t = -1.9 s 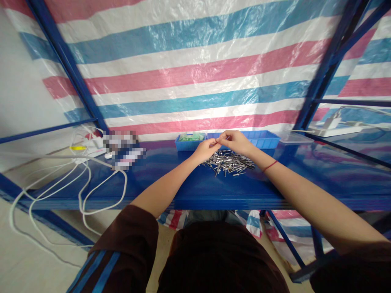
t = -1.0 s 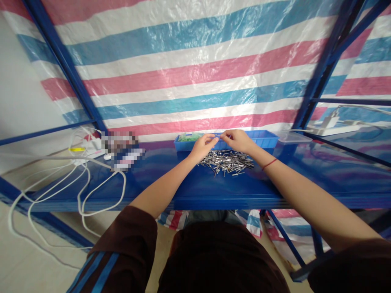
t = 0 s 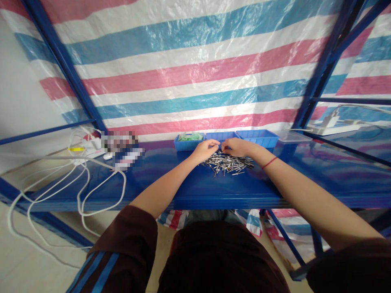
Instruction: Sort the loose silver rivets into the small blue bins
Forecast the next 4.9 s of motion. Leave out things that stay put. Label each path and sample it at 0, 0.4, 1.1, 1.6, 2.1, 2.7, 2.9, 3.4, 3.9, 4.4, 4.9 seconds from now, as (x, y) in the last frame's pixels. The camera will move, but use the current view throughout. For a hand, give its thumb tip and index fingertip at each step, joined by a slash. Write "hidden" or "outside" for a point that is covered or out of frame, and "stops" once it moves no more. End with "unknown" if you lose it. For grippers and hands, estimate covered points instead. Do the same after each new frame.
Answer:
silver rivet: (223, 151) (220, 144) (215, 142) (221, 138) (224, 133) hidden hidden hidden hidden hidden hidden
silver rivet: hidden hidden hidden hidden hidden hidden hidden hidden (231, 152) (229, 148) (220, 142)
right hand: (227, 151)/(224, 155) (221, 143)/(219, 144) (217, 140)/(217, 142) (223, 139)/(221, 141) (223, 133)/(227, 134) (235, 138)/(235, 141) (238, 141)/(239, 145) (239, 148)/(235, 150) (232, 153)/(231, 153) (232, 145)/(230, 146) (219, 141)/(220, 140)

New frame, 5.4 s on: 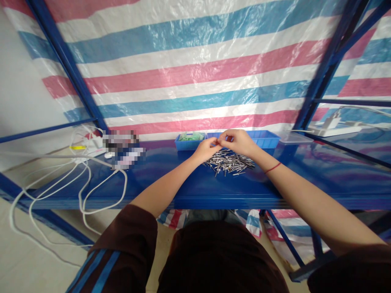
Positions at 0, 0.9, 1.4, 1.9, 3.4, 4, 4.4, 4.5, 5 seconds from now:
silver rivet: (218, 142) (231, 130) hidden hidden hidden hidden hidden hidden hidden
silver rivet: hidden hidden hidden (232, 155) (226, 143) (221, 144) stops
right hand: (221, 141)/(221, 144) (230, 131)/(230, 135) (241, 152)/(236, 154) (237, 157)/(232, 156) (231, 150)/(224, 143) (223, 145)/(221, 144) (220, 139)/(223, 142) stops

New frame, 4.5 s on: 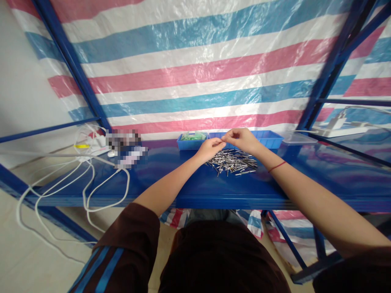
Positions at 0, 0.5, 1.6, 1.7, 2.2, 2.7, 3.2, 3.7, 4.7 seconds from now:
silver rivet: hidden hidden (235, 155) (234, 155) (231, 142) (223, 140) (220, 142) (220, 141) hidden
right hand: (223, 139)/(225, 141) (225, 140)/(224, 142) (238, 156)/(236, 157) (237, 156)/(235, 157) (237, 144)/(230, 143) (223, 139)/(224, 140) (220, 140)/(223, 142) (226, 141)/(223, 142) (237, 145)/(237, 146)

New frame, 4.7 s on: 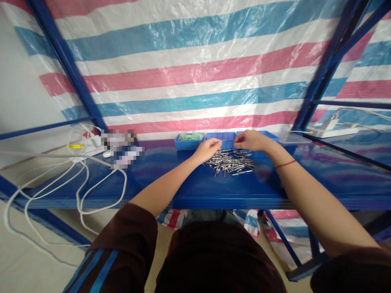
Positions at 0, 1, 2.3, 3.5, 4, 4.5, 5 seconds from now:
silver rivet: hidden (223, 142) (231, 133) hidden hidden hidden hidden
left hand: (221, 143)/(222, 144) (225, 146)/(225, 147) (222, 148)/(223, 149) (223, 155)/(225, 156) stops
right hand: (234, 145)/(234, 146) (223, 142)/(223, 143) (232, 131)/(233, 132) (243, 156)/(242, 157) (240, 157)/(238, 157) stops

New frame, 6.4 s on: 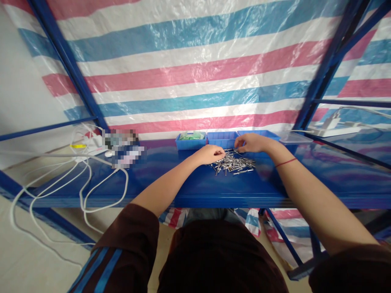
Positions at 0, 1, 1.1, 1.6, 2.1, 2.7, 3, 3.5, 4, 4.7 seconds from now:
silver rivet: hidden (236, 152) (232, 147) (224, 140) (221, 140) (225, 135) (229, 131) hidden hidden hidden
left hand: (224, 157)/(225, 157) (225, 156)/(226, 156) (227, 153)/(227, 151) (226, 143)/(225, 146) (225, 142)/(224, 144) (222, 138)/(221, 139) (220, 139)/(219, 139) (222, 152)/(223, 154) (210, 146)/(217, 147) (211, 152)/(222, 156)
right hand: (239, 152)/(236, 150) (240, 154)/(237, 154) (235, 149)/(232, 150) (223, 140)/(225, 141) (223, 139)/(222, 140) (227, 136)/(224, 139) (228, 131)/(229, 134) (243, 153)/(243, 155) (248, 146)/(245, 147) (240, 151)/(231, 154)

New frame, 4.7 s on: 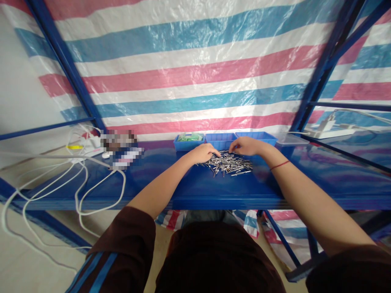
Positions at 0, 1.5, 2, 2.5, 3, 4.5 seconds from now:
silver rivet: hidden hidden (230, 154) (228, 149) (220, 135) (219, 133)
left hand: (210, 153)/(220, 157) (212, 155)/(219, 159) (213, 155)/(220, 159) (216, 152)/(220, 153) (220, 137)/(219, 137) (218, 135)/(220, 139)
right hand: (238, 152)/(230, 156) (233, 157)/(230, 158) (233, 155)/(232, 156) (227, 150)/(229, 149) (220, 135)/(222, 139) (220, 131)/(223, 138)

